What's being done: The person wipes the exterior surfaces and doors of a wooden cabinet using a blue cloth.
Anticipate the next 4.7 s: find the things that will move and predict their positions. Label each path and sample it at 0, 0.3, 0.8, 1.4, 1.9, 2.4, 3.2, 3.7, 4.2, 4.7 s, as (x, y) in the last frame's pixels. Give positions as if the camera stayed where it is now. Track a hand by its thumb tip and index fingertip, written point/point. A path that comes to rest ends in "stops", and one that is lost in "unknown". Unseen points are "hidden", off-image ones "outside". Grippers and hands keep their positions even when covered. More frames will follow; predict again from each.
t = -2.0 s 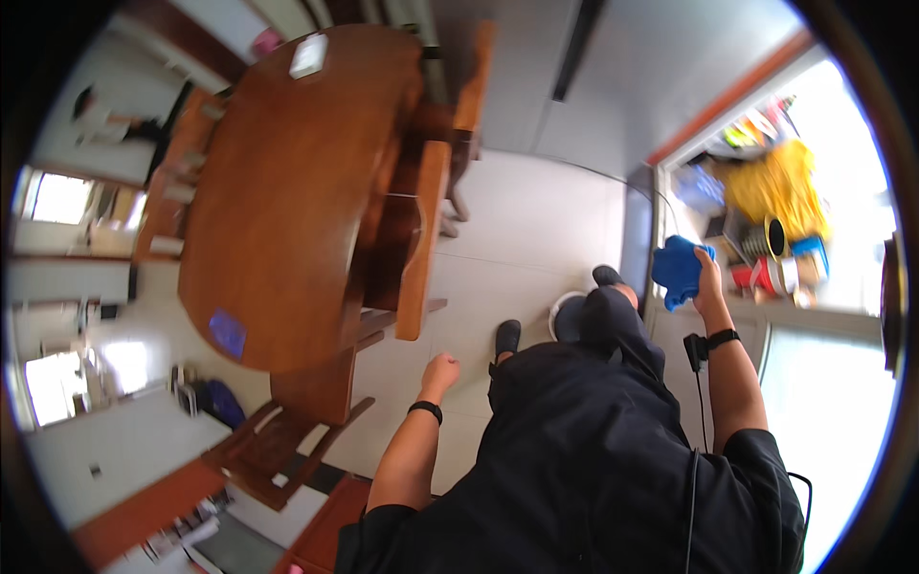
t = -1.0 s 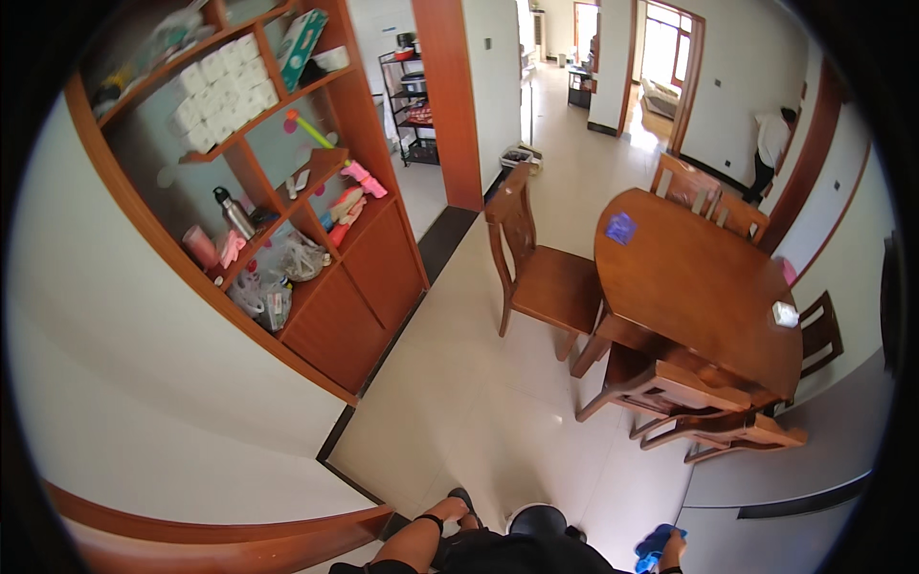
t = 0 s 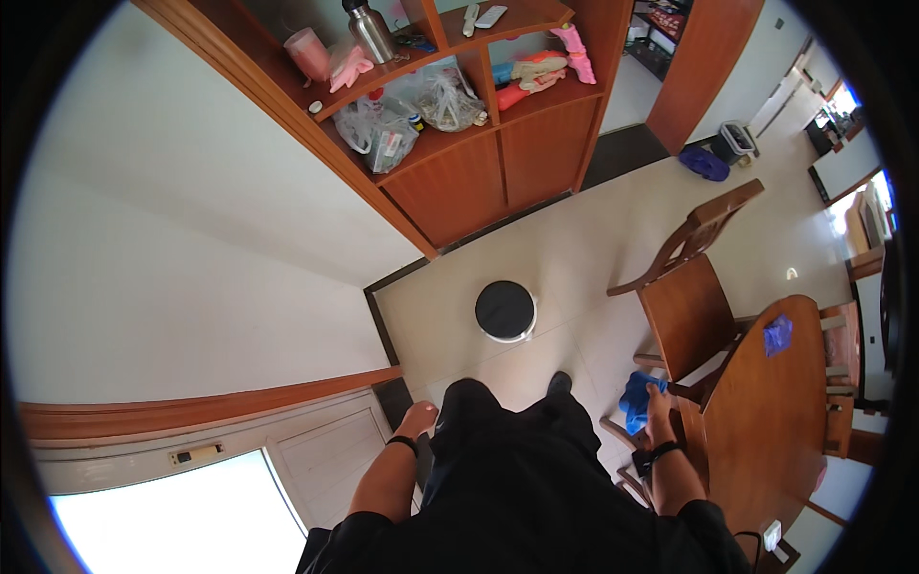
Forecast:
blue cloth: (639, 397) (662, 344) (569, 297) (561, 273) (517, 272) (506, 241) (502, 267) (505, 239) (488, 250) (429, 242)
round rolling stool with black seat: (505, 310) (505, 310) (483, 294) (491, 354) hidden hidden hidden hidden hidden hidden
left hand: (434, 415)/(429, 419) (453, 360)/(447, 362) (486, 295)/(484, 279) (511, 358)/(513, 351) (525, 361)/(527, 355) (530, 332)/(531, 327) (530, 296)/(531, 291) (532, 237)/(532, 233) (491, 234)/(494, 229) (426, 239)/(435, 230)
right hand: (650, 383)/(648, 382) (663, 340)/(661, 339) (578, 295)/(576, 297) (578, 266)/(564, 266) (525, 267)/(507, 275) (514, 238)/(497, 240) (508, 257)/(493, 263) (505, 245)/(490, 250) (499, 234)/(479, 244) (442, 218)/(431, 222)

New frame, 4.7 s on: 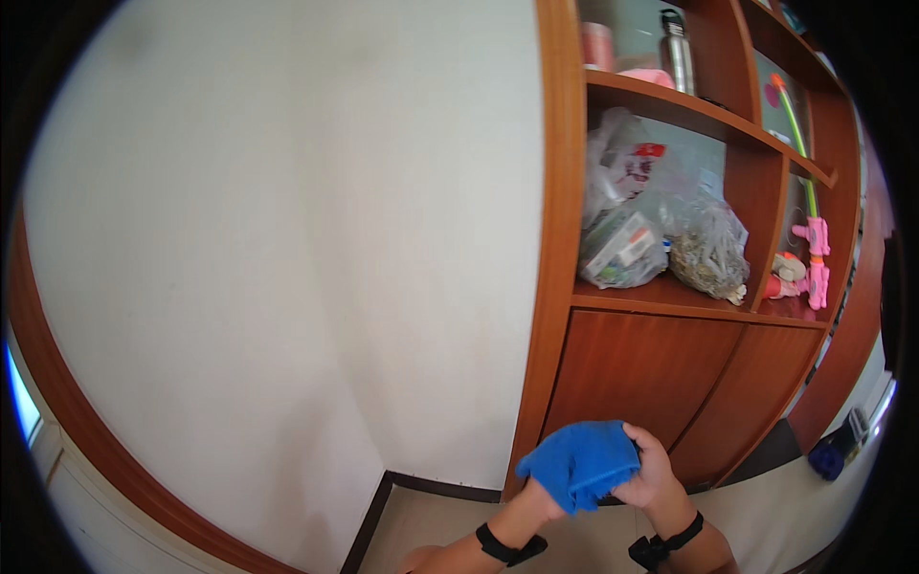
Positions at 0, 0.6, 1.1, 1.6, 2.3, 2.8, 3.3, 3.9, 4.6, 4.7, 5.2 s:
blue cloth: (579, 462) (499, 399) (584, 326) (554, 341) (551, 374) (590, 414) (633, 356) (625, 455) (648, 470) (662, 457) (732, 372)
left hand: (579, 453)/(599, 446) (520, 407)/(531, 400) (595, 337)/(582, 302) (558, 348)/(557, 314) (548, 388)/(560, 360) (578, 442)/(604, 419) (622, 388)/(646, 358) (620, 440)/(617, 428) (591, 441)/(595, 446) (579, 430)/(580, 428) (545, 423)/(549, 417)
right hand: (629, 427)/(602, 430) (601, 520)/(601, 520) (626, 506)/(620, 510) (682, 410)/(659, 431) (683, 405)/(660, 421) (673, 404)/(651, 418) (675, 415)/(652, 431) (668, 430)/(651, 428) (664, 445)/(641, 441) (679, 437)/(658, 429) (714, 388)/(716, 375)

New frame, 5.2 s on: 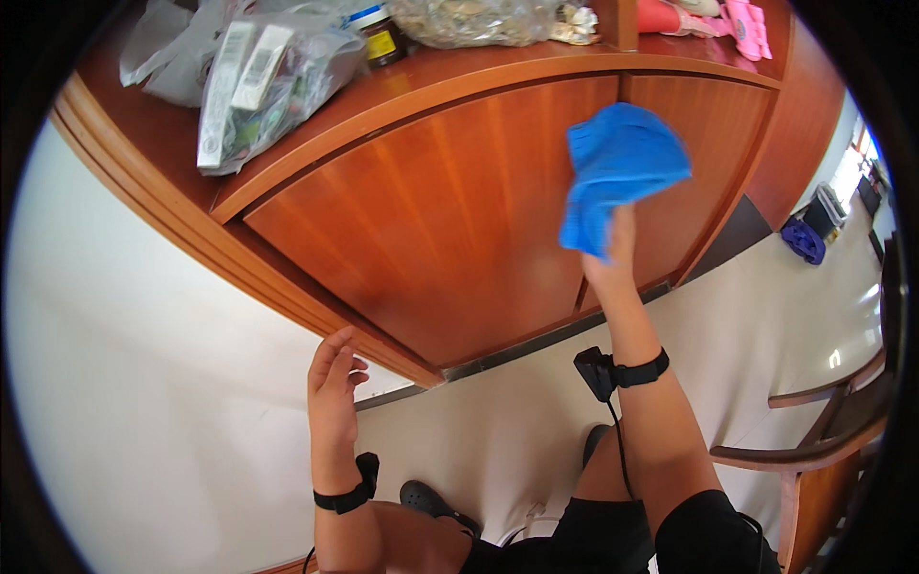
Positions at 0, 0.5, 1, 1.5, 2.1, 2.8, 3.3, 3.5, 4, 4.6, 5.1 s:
blue cloth: (620, 166) (502, 267) (585, 228) (543, 279) (570, 256) (529, 297) (567, 179) (528, 241) (566, 185) (583, 156) (501, 168)
left hand: (344, 349)/(352, 332) (321, 342)/(324, 327) (346, 346)/(347, 328) (366, 344)/(373, 335) (358, 352)/(364, 344) (377, 356)/(384, 345) (379, 391)/(380, 376) (381, 395)/(385, 381) (369, 389)/(377, 376) (367, 390)/(377, 380) (366, 394)/(377, 385)
right hand: (591, 200)/(591, 176) (535, 251)/(518, 219) (592, 209)/(617, 179) (543, 281)/(562, 271) (590, 232)/(581, 234) (532, 266)/(515, 271) (576, 175)/(601, 161) (519, 256)/(526, 237) (577, 180)/(593, 159) (565, 170)/(592, 137) (508, 198)/(512, 150)

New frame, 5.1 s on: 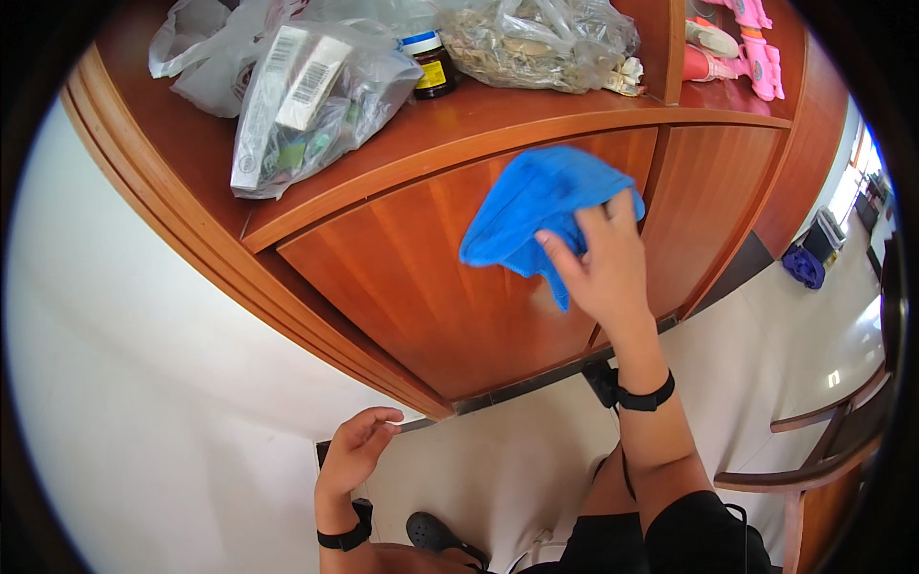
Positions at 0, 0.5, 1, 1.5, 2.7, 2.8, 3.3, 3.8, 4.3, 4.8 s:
blue cloth: (546, 211) (485, 256) (498, 324) (497, 333) (492, 371) (519, 362) (449, 353) (508, 340) (466, 368) (582, 341)
left hand: (390, 427)/(401, 419) (383, 409)/(383, 384) (421, 409)/(424, 390) (391, 399)/(393, 380) (389, 366)/(389, 360) (391, 367)/(388, 360) (395, 368)/(384, 359) (384, 367)/(384, 361) (375, 376)/(381, 363) (379, 375)/(384, 363)
right hand: (550, 241)/(558, 194) (493, 286)/(482, 254) (503, 340)/(495, 318) (499, 340)/(489, 322) (489, 382)/(479, 378) (519, 368)/(511, 368) (464, 363)/(441, 359) (525, 332)/(516, 332) (471, 369)/(455, 368) (573, 355)/(565, 350)

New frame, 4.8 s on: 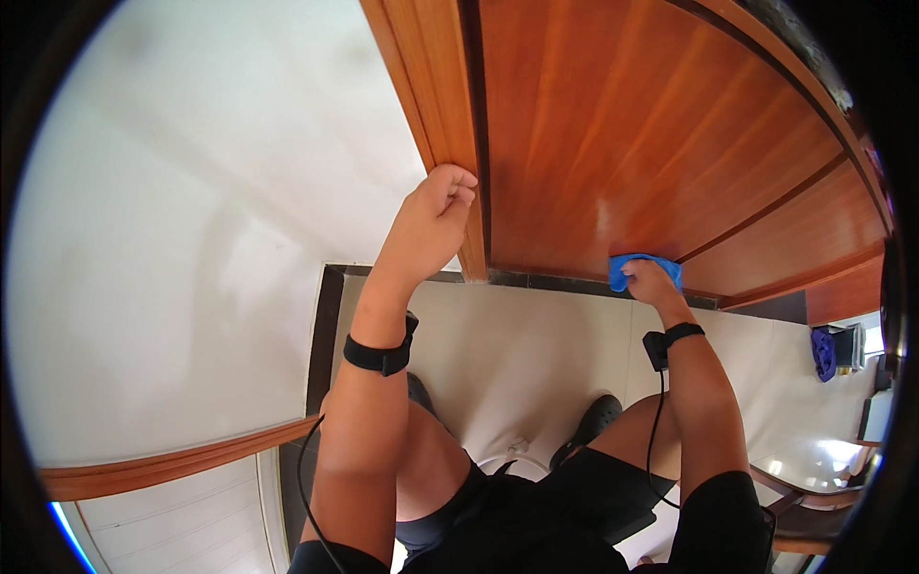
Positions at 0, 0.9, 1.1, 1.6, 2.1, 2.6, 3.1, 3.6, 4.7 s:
blue cloth: (643, 270) (646, 280) (627, 276) (586, 232) (615, 226) (622, 248) (735, 278) (781, 300) (771, 321)
left hand: (461, 199)/(470, 188) (486, 212)/(468, 189) (488, 214)/(467, 189) (495, 218)/(476, 192) (610, 229)/(592, 205) (635, 198)/(630, 196) (744, 314)/(753, 295) (617, 382)/(607, 377) (561, 457)/(552, 458)
right hand: (629, 279)/(622, 270) (630, 288)/(627, 278) (615, 286)/(610, 277) (609, 239)/(600, 234) (617, 239)/(605, 222) (631, 237)/(626, 227) (735, 246)/(729, 253) (797, 277)/(793, 285) (787, 308)/(773, 322)

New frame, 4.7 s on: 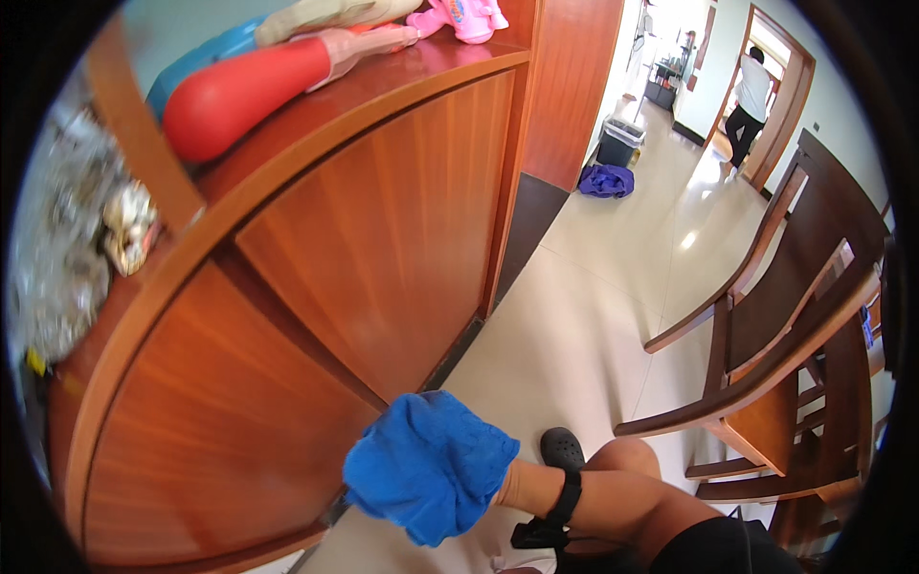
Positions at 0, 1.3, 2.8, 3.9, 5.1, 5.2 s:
blue cloth: (428, 465) (507, 298) (547, 225) (383, 257) (415, 229) (468, 236)
left hand: (523, 542)/(522, 546) (461, 399)/(447, 382) (372, 362)/(308, 331) (356, 379)/(285, 348) stops
right hand: (441, 414)/(435, 457) (499, 261)/(511, 273) (562, 183)/(558, 209) (368, 276)/(353, 241) (389, 244)/(398, 204) (441, 230)/(455, 211)

